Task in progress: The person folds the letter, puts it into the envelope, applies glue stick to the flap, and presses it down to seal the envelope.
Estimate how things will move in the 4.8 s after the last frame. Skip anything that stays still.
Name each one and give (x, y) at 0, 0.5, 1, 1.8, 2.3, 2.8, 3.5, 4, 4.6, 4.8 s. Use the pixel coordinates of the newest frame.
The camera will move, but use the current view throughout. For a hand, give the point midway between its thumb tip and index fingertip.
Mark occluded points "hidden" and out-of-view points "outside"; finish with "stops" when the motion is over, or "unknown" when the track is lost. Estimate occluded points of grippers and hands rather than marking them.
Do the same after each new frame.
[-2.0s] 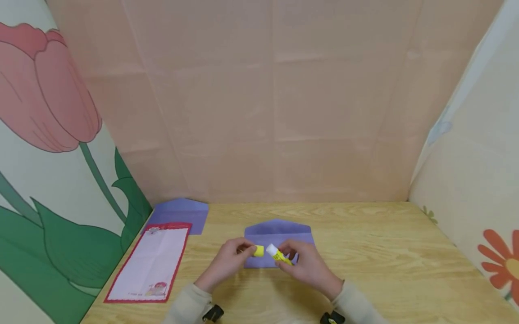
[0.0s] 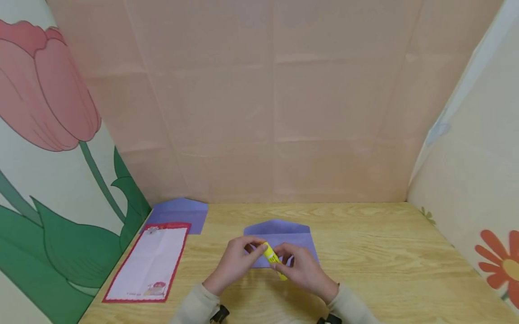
yellow glue stick: (276, 264) (273, 264) (290, 256) (338, 236) stops
yellow glue stick cap: (267, 249) (266, 248) (286, 242) (340, 227) stops
left hand: (277, 246) (277, 245) (272, 247) (259, 244) (260, 241) (261, 242) (262, 252) (268, 254) stops
right hand: (280, 261) (276, 260) (298, 252) (349, 233) (351, 231) (338, 225) (306, 249) (290, 254) stops

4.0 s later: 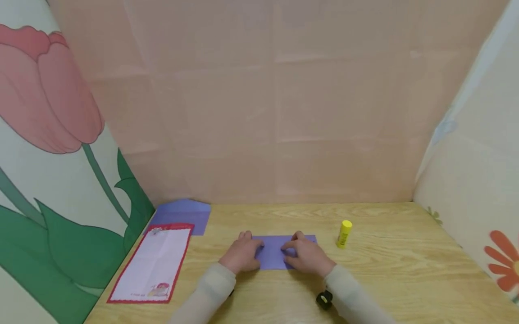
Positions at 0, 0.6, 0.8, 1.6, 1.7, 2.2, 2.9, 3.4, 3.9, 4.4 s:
left hand: (271, 255) (277, 256) (273, 254) (271, 255) (274, 256) (283, 257) (268, 253) (263, 257) (262, 259) (264, 275)
right hand: (293, 255) (290, 256) (293, 254) (311, 252) (310, 252) (291, 255) (311, 251) (318, 252) (320, 254) (323, 265)

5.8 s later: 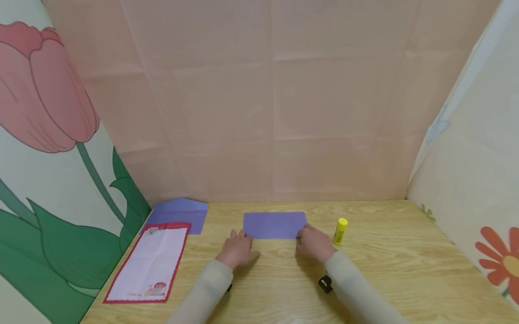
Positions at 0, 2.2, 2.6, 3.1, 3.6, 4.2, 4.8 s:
red-bordered letter paper: (150, 262) (150, 262) (150, 262) (150, 262) (155, 262) (156, 263) (176, 258)
left hand: (264, 249) (254, 238) (212, 243) (157, 253) (149, 268) (139, 270) (158, 254)

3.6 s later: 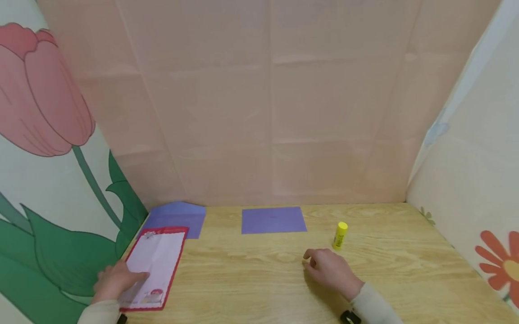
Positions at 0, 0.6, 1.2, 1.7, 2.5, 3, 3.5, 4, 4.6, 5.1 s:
red-bordered letter paper: (151, 267) (152, 269) (173, 263) (199, 258) (253, 260) (264, 258) (270, 256) (271, 276) stops
left hand: (145, 274) (135, 276) (154, 260) (183, 252) (234, 250) (244, 253) (248, 252) (249, 254) (252, 253) (256, 255)
right hand: (314, 264) (313, 264) (313, 265) (311, 266) (295, 261) (303, 254) (308, 249) (309, 250) (309, 250) (304, 248)

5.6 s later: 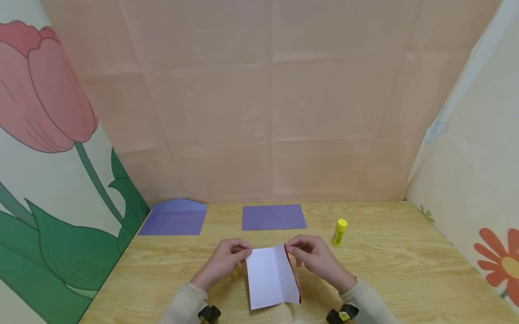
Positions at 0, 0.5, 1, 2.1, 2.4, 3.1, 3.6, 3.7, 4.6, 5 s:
left hand: (262, 250) (267, 251) (269, 253) (271, 255) (269, 253) (276, 253) (264, 244) (264, 244) (264, 247) (270, 256)
right hand: (296, 249) (289, 257) (291, 250) (290, 252) (289, 253) (284, 265) (288, 269) (290, 268) (299, 259) (298, 261)

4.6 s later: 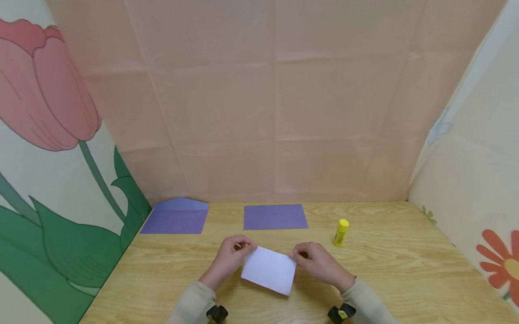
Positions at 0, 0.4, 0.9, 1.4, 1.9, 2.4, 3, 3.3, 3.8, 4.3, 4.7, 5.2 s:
red-bordered letter paper: (269, 270) (283, 273) (301, 274) (313, 275) (315, 274) (314, 274) (314, 274) (314, 274) (318, 275) (319, 275) (321, 274) (324, 275)
purple envelope: (176, 218) (176, 218) (176, 218) (176, 218) (181, 228) (195, 243) (228, 258) (241, 260) (260, 259) stops
left hand: (265, 247) (272, 255) (225, 234) (203, 237) (210, 251) (228, 268) (261, 295) (275, 299) (292, 300) (281, 277) (253, 266) (251, 266)
right hand: (300, 259) (300, 260) (318, 260) (326, 261) (328, 260) (329, 258) (324, 259) (322, 260) (321, 261) (325, 264) (332, 266) (335, 267)

